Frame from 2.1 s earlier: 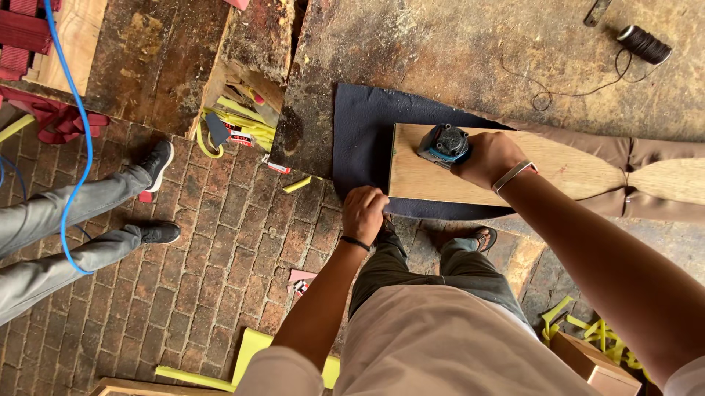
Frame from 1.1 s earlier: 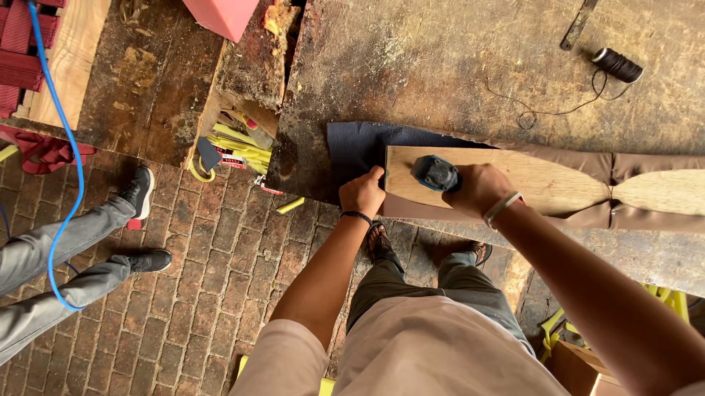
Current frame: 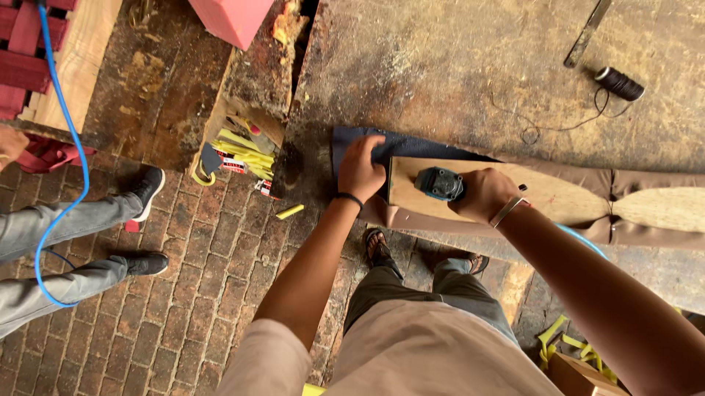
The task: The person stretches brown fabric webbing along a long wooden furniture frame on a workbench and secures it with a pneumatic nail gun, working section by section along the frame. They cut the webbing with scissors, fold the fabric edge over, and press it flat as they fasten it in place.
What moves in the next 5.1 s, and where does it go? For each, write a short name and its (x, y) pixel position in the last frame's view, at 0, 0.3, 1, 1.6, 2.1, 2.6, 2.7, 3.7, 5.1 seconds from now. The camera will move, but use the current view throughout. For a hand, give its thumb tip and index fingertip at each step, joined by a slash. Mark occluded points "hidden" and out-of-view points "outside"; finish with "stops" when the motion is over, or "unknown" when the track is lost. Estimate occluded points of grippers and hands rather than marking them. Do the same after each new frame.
blue pneumatic nail gun: (442, 185) (447, 181) (447, 172) (440, 164) (437, 180) (439, 181) (442, 170) (621, 254) outside
long wooden board wrapped in brown fabric: (551, 198) (558, 204) (554, 204) (538, 193) (557, 187) (560, 186) (557, 186) (551, 185) (551, 185)
left hand: (376, 164)/(380, 141) (389, 139)/(397, 140) (400, 168)/(397, 174) (365, 192)/(367, 194) (379, 139)/(384, 146) (381, 167)/(377, 173) (376, 170)/(374, 175) (388, 165)/(394, 157) (475, 147)/(457, 142)
right hand: (455, 203)/(456, 192) (456, 207)/(460, 198) (459, 205)/(462, 194) (448, 181)/(461, 173) (448, 185)/(447, 175) (448, 187)/(445, 170) (449, 179)/(453, 167) (544, 241)/(559, 240) outside

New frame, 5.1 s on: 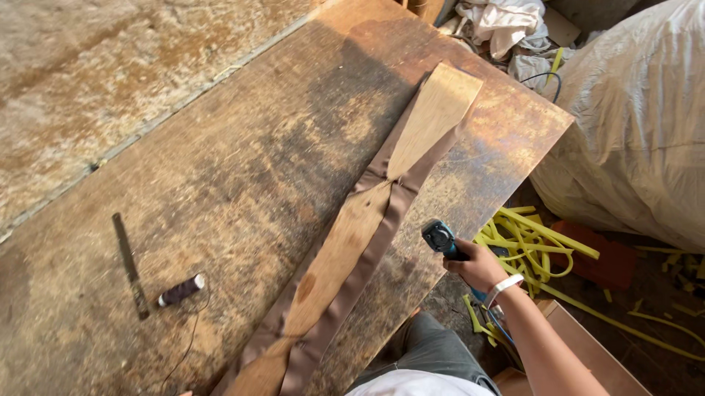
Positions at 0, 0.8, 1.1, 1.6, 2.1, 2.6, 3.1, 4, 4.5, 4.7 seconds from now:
blue pneumatic nail gun: (449, 249) (502, 118) (490, 122) (513, 117) stops
long wooden board wrapped in brown fabric: (347, 242) (301, 304) (276, 322) (325, 249) (325, 249) (370, 188) (367, 205) (364, 219) (367, 207) (373, 209)
left hand: (206, 362)/(196, 371) (372, 190)/(345, 190) (346, 219)/(328, 207) (423, 219)/(407, 219) (431, 219)/(420, 221) (431, 186)/(423, 185) (442, 133)/(432, 124) (449, 155)/(429, 133) (432, 120)/(410, 111) (421, 108)/(404, 113)
right hand: (445, 265)/(446, 251) (501, 154)/(491, 135) (482, 128)/(477, 124) (379, 113)/(368, 116) (359, 123)/(352, 126) (416, 120)/(411, 123) (444, 127)/(433, 122) (486, 122)/(476, 122) (468, 132)/(483, 143) (472, 133)/(477, 141)

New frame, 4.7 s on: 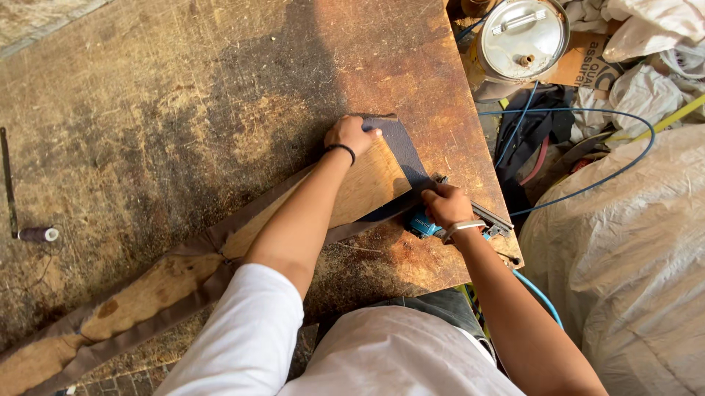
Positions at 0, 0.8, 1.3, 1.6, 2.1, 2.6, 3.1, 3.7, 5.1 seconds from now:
blue pneumatic nail gun: (446, 223) (446, 223) (446, 223) (446, 223) (446, 223) (448, 216) (426, 199) (448, 232) (455, 238)
long wooden board wrapped in brown fabric: (182, 275) (220, 267) (206, 279) (221, 267) (220, 267) (220, 268) (217, 272) stops
left hand: (380, 129)/(362, 121) (374, 118)/(368, 114) (393, 181)/(390, 156) (391, 179)/(397, 159) (406, 177)/(405, 168) (423, 163)/(411, 159) (428, 161)/(414, 158) (375, 130)/(359, 107) (384, 148)/(389, 130)
right hand: (425, 192)/(428, 203) (421, 210)/(432, 228) (426, 202)/(427, 221) (411, 181)/(407, 197) (436, 206)/(436, 196) (443, 234)/(457, 238) (424, 220)/(441, 223) (436, 238)/(442, 221) (400, 144)/(403, 156)

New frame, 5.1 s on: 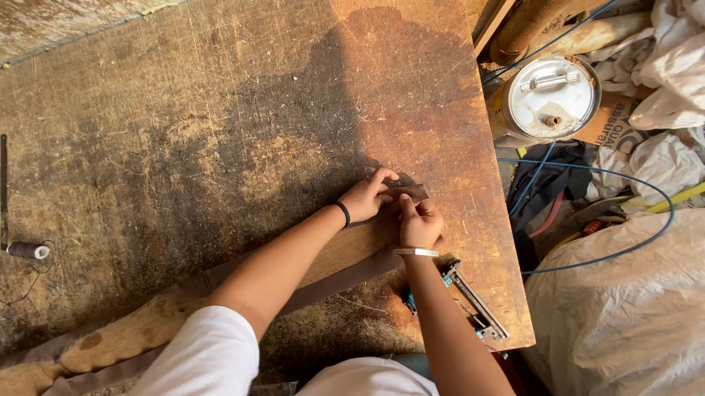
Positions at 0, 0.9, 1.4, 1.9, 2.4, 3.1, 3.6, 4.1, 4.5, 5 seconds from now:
blue pneumatic nail gun: (454, 303) (470, 262) (442, 217) (441, 233) (384, 263) (292, 258) (154, 313) (97, 303) (83, 294) (82, 325)
long wooden board wrapped in brown fabric: (204, 306) (211, 310) (208, 310) (184, 299) (159, 299) (256, 177) (256, 177) (256, 177) (256, 177) (63, 323)
left hand: (389, 197)/(396, 179) (415, 228)/(435, 192) (403, 230)/(430, 198) (301, 233)/(286, 205) (228, 264)/(211, 240) (196, 329)/(194, 322) outside (70, 394)/(73, 383) outside/(10, 389) outside
right hand: (406, 195)/(408, 208) (459, 280)/(472, 270) (450, 239)/(466, 240) (434, 255)/(455, 255) (376, 282)/(393, 280) (299, 275)/(291, 259) (168, 330)/(154, 292) (111, 322)/(91, 288) (93, 316)/(72, 292) (22, 328)/(35, 311)

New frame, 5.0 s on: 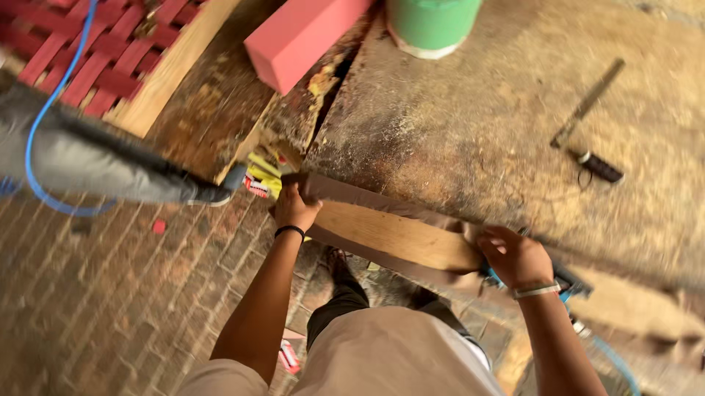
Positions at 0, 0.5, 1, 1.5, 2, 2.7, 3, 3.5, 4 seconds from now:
long wooden board wrapped in brown fabric: (496, 259) (472, 260) (435, 255) (435, 255) (435, 255) (447, 263) (453, 258) (451, 263) (446, 266)
large brass-handled scissors: hidden (146, 8) (146, 8) (162, 12) (219, 113) (319, 286) (307, 259) (311, 263) (311, 251)
left hand: (322, 200)/(298, 182) (338, 207)/(325, 202) (255, 164)/(254, 156) (197, 37)/(178, 27) (253, 127)/(253, 143) (319, 215)/(328, 206) (311, 206)/(315, 201) (319, 201)/(321, 203) (315, 205)/(314, 209)
right hand: (482, 241)/(487, 231) (420, 242)/(431, 218) (334, 203)/(337, 189) (259, 176)/(262, 160) (270, 183)/(268, 182) (326, 317)/(318, 336) (318, 281)/(308, 299) (320, 285)/(312, 305) (312, 271)/(311, 294)

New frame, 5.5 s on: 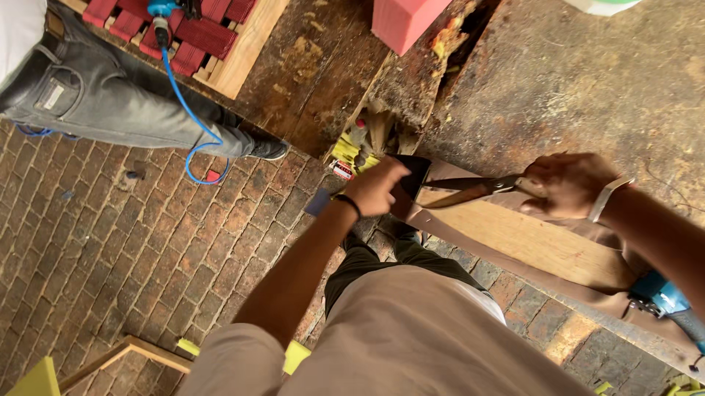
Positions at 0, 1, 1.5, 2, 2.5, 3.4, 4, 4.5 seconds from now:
long wooden board wrapped in brown fabric: (551, 251) (538, 241) (543, 237) (541, 245) (548, 252) (553, 252) (553, 252) (566, 260)
large brass-handled scissors: (496, 187) (490, 227) (436, 233) (397, 240) (386, 265) (390, 189) (310, 61) (310, 61)
dark fabric offcut: hidden hidden hidden hidden (385, 182) (352, 171) (322, 167) (322, 167)
small brown fabric offcut: hidden hidden (371, 212) (373, 249) (380, 227) hidden hidden hidden
left hand: (392, 201)/(406, 173) (393, 203)/(391, 205) (377, 228)/(385, 231) (365, 249)/(366, 236) (391, 197)/(387, 202) (353, 192)/(353, 192) (365, 208)/(369, 206) (414, 200)/(408, 197)
right hand: (522, 209)/(527, 177) (524, 252)/(534, 251) (457, 256)/(470, 259) (404, 269)/(412, 277) (374, 282)/(376, 294) (375, 207)/(379, 222) (364, 176)/(364, 171) (420, 195)/(427, 206)

